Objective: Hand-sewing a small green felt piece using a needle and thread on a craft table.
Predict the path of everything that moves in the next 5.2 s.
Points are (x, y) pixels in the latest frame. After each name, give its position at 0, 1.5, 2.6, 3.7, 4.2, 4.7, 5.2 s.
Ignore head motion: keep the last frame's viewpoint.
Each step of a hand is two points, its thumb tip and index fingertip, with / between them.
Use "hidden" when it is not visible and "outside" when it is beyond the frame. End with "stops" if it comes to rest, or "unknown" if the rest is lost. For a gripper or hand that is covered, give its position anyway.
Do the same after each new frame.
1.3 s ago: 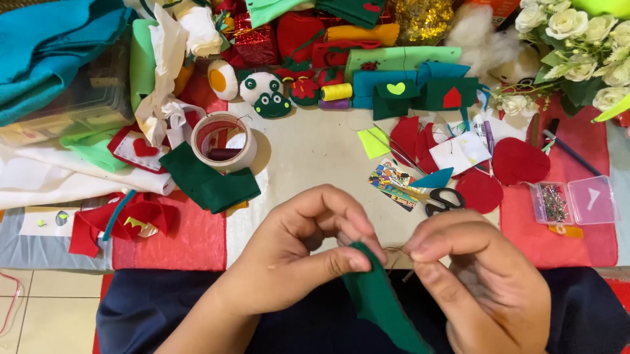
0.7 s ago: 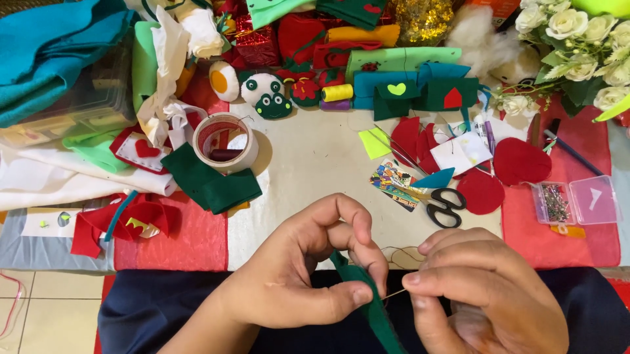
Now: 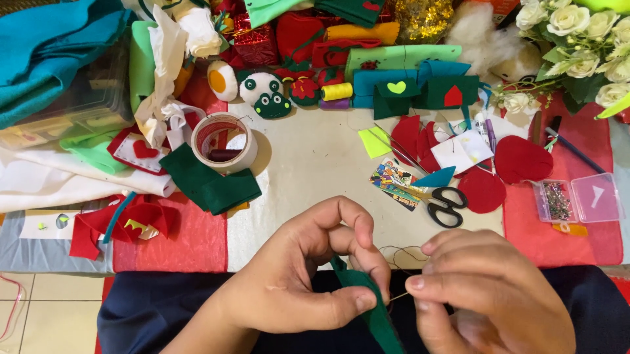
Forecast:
green felt leaf piece: (372, 305) (375, 309) (376, 312) (354, 308) (356, 272) (356, 263) (335, 313)
sewing needle with thread: (399, 296) (388, 300) (395, 291) (371, 279) (399, 255) (423, 244) (446, 234)
left hand: (373, 298)/(363, 249) (373, 299)/(351, 248) (372, 304)/(350, 250) (345, 294)/(320, 241) (359, 272)/(330, 236) (359, 257)/(314, 231) (322, 284)/(295, 234)
right hand: (417, 283)/(412, 286) (403, 279)/(406, 281) (409, 275)/(415, 277) (396, 274)/(371, 267) (423, 270)/(418, 259) (371, 291)/(381, 277) (468, 229)/(454, 230)

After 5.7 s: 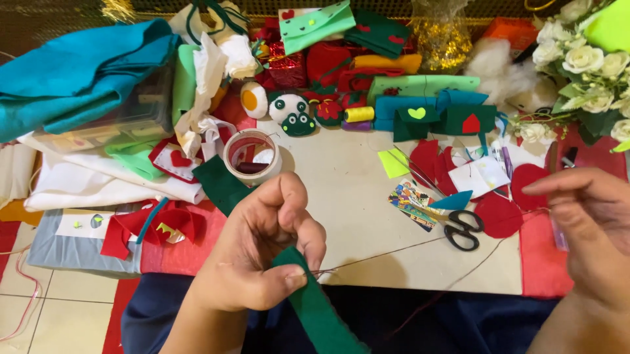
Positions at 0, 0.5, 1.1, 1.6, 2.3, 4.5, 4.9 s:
green felt leaf piece: (315, 307) (303, 309) (360, 260) (359, 256) (373, 300) (326, 319) (323, 315)
sewing needle with thread: hidden hidden hidden (417, 282) hidden hidden (379, 229)
left hand: (303, 276)/(286, 227) (295, 285)/(276, 233) (375, 260)/(333, 241) (368, 255)/(335, 242) (376, 296)/(341, 255) (326, 319)/(307, 262) (324, 314)/(298, 258)
right hand: (561, 200)/(534, 187) (537, 180)/(523, 173) (396, 267)/(405, 269) (438, 294)/(438, 302) (629, 233)/(610, 177) unknown

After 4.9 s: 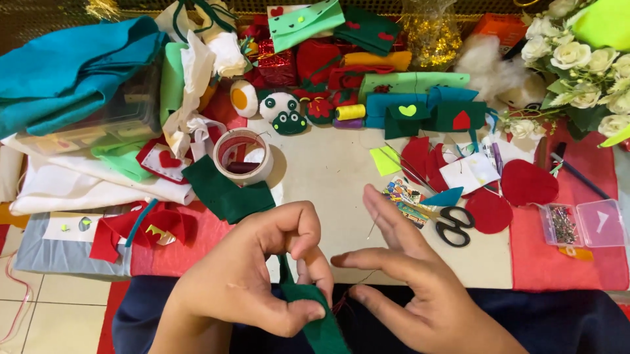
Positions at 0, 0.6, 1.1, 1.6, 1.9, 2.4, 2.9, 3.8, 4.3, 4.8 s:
green felt leaf piece: (317, 315) (321, 317) (323, 317) (332, 312) (337, 321) (351, 251) (369, 239) (353, 245) (392, 274) (389, 308)
sewing needle with thread: (373, 226) (408, 255) hidden hidden hidden hidden (397, 239) (427, 232) (444, 228) (398, 294)
left hand: (319, 313)/(291, 257) (321, 315)/(298, 256) (321, 311)/(298, 253) (332, 312)/(309, 257) (337, 323)/(325, 268) (352, 239)/(337, 224) (373, 248)/(373, 231) (368, 250)/(364, 246) (371, 276)/(357, 235) (375, 296)/(351, 245)
right hand: (355, 290)/(340, 264) (433, 256)/(416, 245) (543, 235)/(520, 223) (588, 231)/(568, 230) (581, 215)/(561, 209) (469, 232)/(511, 187) (395, 276)/(418, 273) (395, 244)/(386, 228) (462, 237)/(454, 234) (420, 281)/(413, 280)

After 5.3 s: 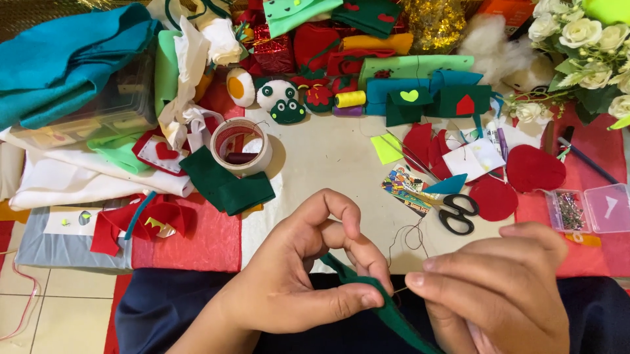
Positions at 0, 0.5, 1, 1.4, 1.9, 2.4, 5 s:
green felt leaf piece: (384, 305) (385, 309) (384, 311) (386, 311) (388, 312) (395, 309) (363, 218)
left hand: (377, 299)/(351, 244) (380, 305)/(353, 244) (378, 310)/(353, 245) (379, 309)/(349, 242) (379, 308)/(350, 242) (385, 293)/(348, 236) (340, 233)/(309, 258)
right hand: (428, 286)/(412, 283) (417, 282)/(405, 283) (405, 291)/(400, 284) (414, 283)/(406, 278) (411, 285)/(403, 283) (403, 274)/(406, 270) (601, 236)/(563, 221)

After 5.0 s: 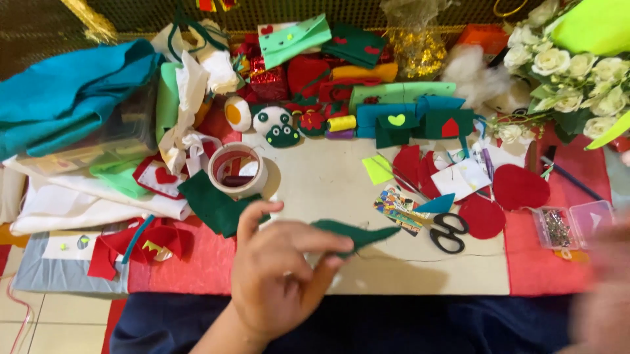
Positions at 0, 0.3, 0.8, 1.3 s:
green felt leaf piece: (352, 236) (368, 254) (390, 277) (385, 275)
sewing needle with thread: hidden (403, 225) (393, 247) (397, 248)
left hand: (331, 251)/(302, 275) (354, 273)/(327, 300) (366, 286)/(336, 302) (373, 295)/(340, 313)
right hand: (587, 250)/(551, 236) (431, 240)/(411, 230) (410, 248)/(392, 254) (409, 244)/(391, 248)

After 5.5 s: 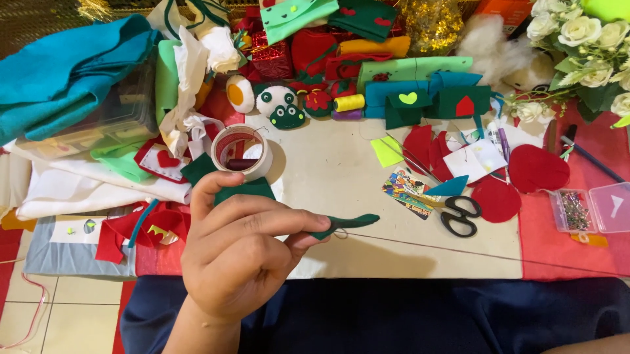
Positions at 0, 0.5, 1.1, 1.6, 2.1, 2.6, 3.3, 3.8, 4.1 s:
green felt leaf piece: (340, 224) (341, 225) (365, 265) (383, 283) (386, 285) (388, 291) (383, 314) (372, 313) (379, 320)
left hand: (313, 224)/(280, 264) (310, 226)/(279, 265) (337, 262)/(288, 282) (369, 277)/(313, 279) (367, 279)/(314, 274) (377, 286)/(317, 265) (374, 300)/(323, 253) (361, 305)/(311, 253) (370, 318)/(326, 257)

